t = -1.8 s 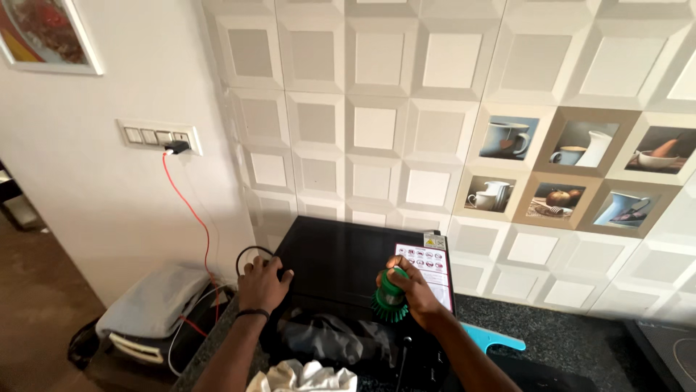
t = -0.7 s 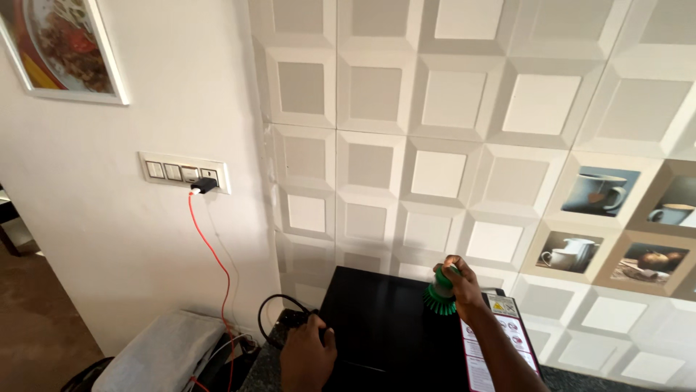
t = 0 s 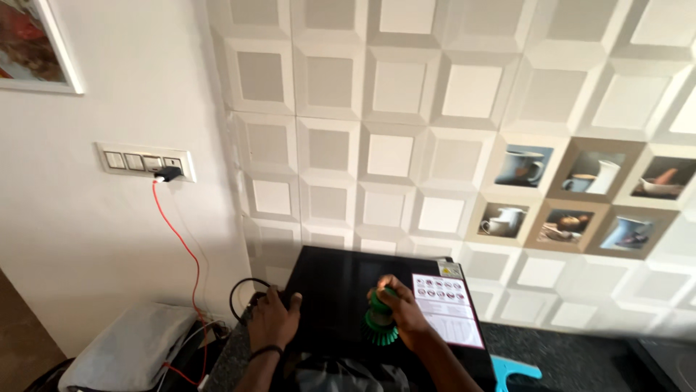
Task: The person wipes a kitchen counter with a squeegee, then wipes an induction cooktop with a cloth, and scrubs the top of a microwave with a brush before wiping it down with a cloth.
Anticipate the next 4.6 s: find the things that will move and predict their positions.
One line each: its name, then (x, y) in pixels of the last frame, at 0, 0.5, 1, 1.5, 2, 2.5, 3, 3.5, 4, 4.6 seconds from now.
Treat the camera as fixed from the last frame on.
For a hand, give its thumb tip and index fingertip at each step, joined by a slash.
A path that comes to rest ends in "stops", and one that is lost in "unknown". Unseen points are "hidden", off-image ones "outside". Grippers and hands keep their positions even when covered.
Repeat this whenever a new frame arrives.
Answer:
green scrub brush: (380, 318) (375, 320) (368, 283) (355, 249) (315, 259) (298, 292) (302, 288) (306, 254) (308, 248) (298, 302)
left hand: (297, 296)/(275, 288) (299, 295)/(272, 289) (295, 291)/(274, 295) (295, 290)/(275, 297) (286, 289)/(278, 296) (274, 282)/(279, 285) (278, 284)/(281, 291) (278, 284)/(280, 289) (278, 287)/(277, 294) (270, 281)/(282, 273)
right hand: (379, 290)/(380, 288) (373, 293)/(374, 291) (369, 257)/(369, 257) (357, 230)/(357, 227) (317, 236)/(316, 233) (293, 269)/(291, 271) (292, 299)/(303, 271) (297, 261)/(306, 241) (302, 256)/(309, 235) (292, 313)/(298, 283)

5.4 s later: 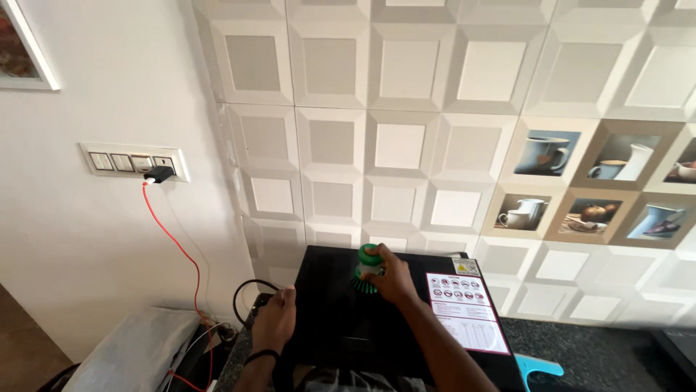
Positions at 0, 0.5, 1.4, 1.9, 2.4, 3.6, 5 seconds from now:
green scrub brush: (368, 268) (322, 280) (476, 304) (332, 327) (330, 345) (496, 313) (347, 244)
left hand: (290, 287)/(289, 291) (286, 288)/(286, 291) (286, 286)/(286, 300) (277, 283)/(287, 299) (283, 287)/(283, 303) (283, 292)/(278, 304) (278, 290)/(279, 307)
right hand: (360, 277)/(368, 253) (316, 289)/(325, 263) (465, 310)/(480, 288) (321, 342)/(334, 309) (320, 358)/(332, 324) (485, 321)/(502, 297) (339, 252)/(351, 230)

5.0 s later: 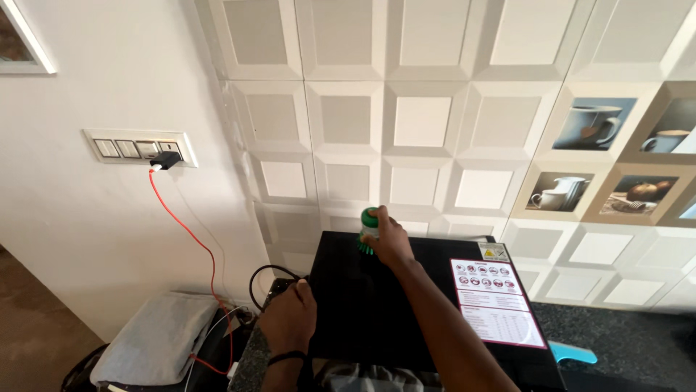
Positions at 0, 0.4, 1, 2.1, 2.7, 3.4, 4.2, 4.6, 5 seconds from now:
green scrub brush: (370, 230) (321, 239) (367, 290) outside outside hidden outside stops
white cloth: outside outside outside outside outside outside (518, 344) (507, 347) (501, 321)
left hand: (299, 281)/(300, 297) (296, 283)/(297, 296) (297, 286)/(291, 282) (292, 284)/(283, 286) (342, 327)/(334, 322) outside (465, 278)/(461, 270) (421, 286)/(415, 278) (424, 291)/(411, 276)
right hand: (361, 238)/(374, 215) (314, 251)/(324, 224) (361, 303)/(371, 269) outside outside (550, 322)/(547, 319) (490, 350)/(498, 301) (478, 358)/(474, 324) (474, 323)/(473, 293)

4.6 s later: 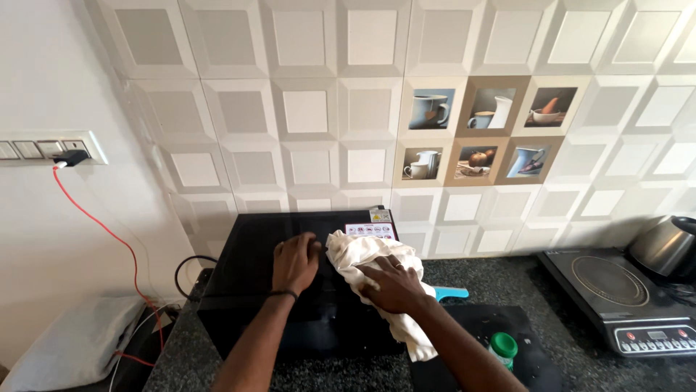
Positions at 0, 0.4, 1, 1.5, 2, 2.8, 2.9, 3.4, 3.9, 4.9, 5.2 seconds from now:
white cloth: (381, 278) (380, 262) (373, 225) (370, 222) (376, 245) (373, 285) (371, 285) (359, 263) (354, 235) (350, 231) (352, 247)
left hand: (316, 243)/(313, 238) (320, 247)/(312, 238) (318, 247)/(310, 239) (318, 250)/(306, 238) (319, 248)/(305, 231) (312, 242)/(304, 228) (299, 237)/(293, 226) (234, 247)/(223, 253) (231, 252)/(222, 250) (230, 249)/(224, 259) (226, 248)/(228, 256)
right hand: (357, 288)/(358, 267) (358, 266)/(361, 246) (357, 236)/(358, 218) (357, 229)/(358, 215) (362, 255)/(360, 235) (341, 305)/(339, 285) (339, 302)/(337, 283) (327, 276)/(327, 259) (324, 247)/(324, 231) (321, 246)/(323, 229) (321, 263)/(321, 248)

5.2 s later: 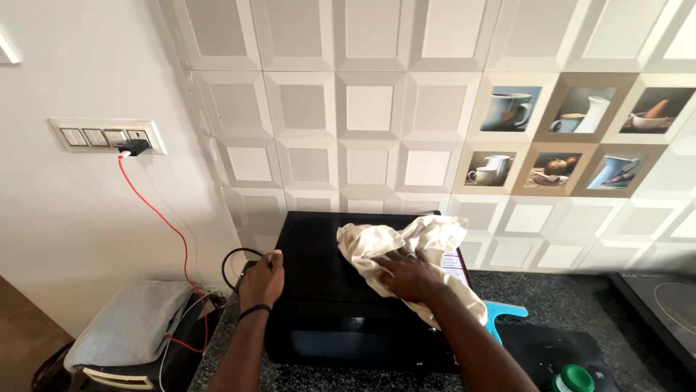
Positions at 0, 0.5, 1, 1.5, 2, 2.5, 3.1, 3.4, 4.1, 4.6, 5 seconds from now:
white cloth: (411, 259) (409, 292) (398, 283) (390, 248) (384, 228) (368, 248) (354, 283) (347, 278) (336, 224) (323, 226) (326, 268)
left hand: (277, 251)/(276, 258) (280, 252)/(275, 259) (279, 255)/(269, 259) (277, 253)/(273, 265) (277, 251)/(273, 259) (277, 248)/(272, 257) (274, 248)/(274, 259) (272, 252)/(273, 256) (272, 249)/(274, 263) (272, 246)/(266, 248) (276, 253)/(259, 243)
right hand: (376, 274)/(374, 257) (372, 318)/(365, 294) (348, 287)/(351, 263) (349, 250)/(352, 230) (349, 236)/(351, 218) (334, 266)/(330, 253) (310, 316)/(307, 289) (304, 298)/(303, 274) (301, 234)/(304, 218) (295, 239)/(296, 225) (286, 290)/(289, 272)

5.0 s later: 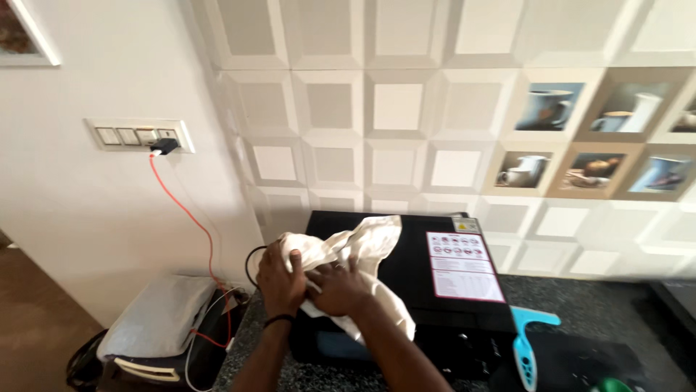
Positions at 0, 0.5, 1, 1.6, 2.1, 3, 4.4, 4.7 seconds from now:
white cloth: (346, 267) (369, 287) (435, 294) (560, 324) (403, 301) (287, 308) (292, 256) (287, 281)
left hand: (295, 251)/(278, 240) (329, 263)/(314, 259) (367, 291)/(340, 260) (443, 303)/(425, 268) (430, 261)/(401, 249) (333, 277)/(284, 272) (309, 239)/(309, 230) (308, 263)/(307, 256)
right hand: (306, 289)/(308, 270) (325, 325)/(324, 296) (418, 307)/(411, 294) (542, 303)/(537, 286) (400, 266)/(399, 261) (453, 270)/(453, 263) (476, 274)/(475, 256) (476, 272)/(475, 254)

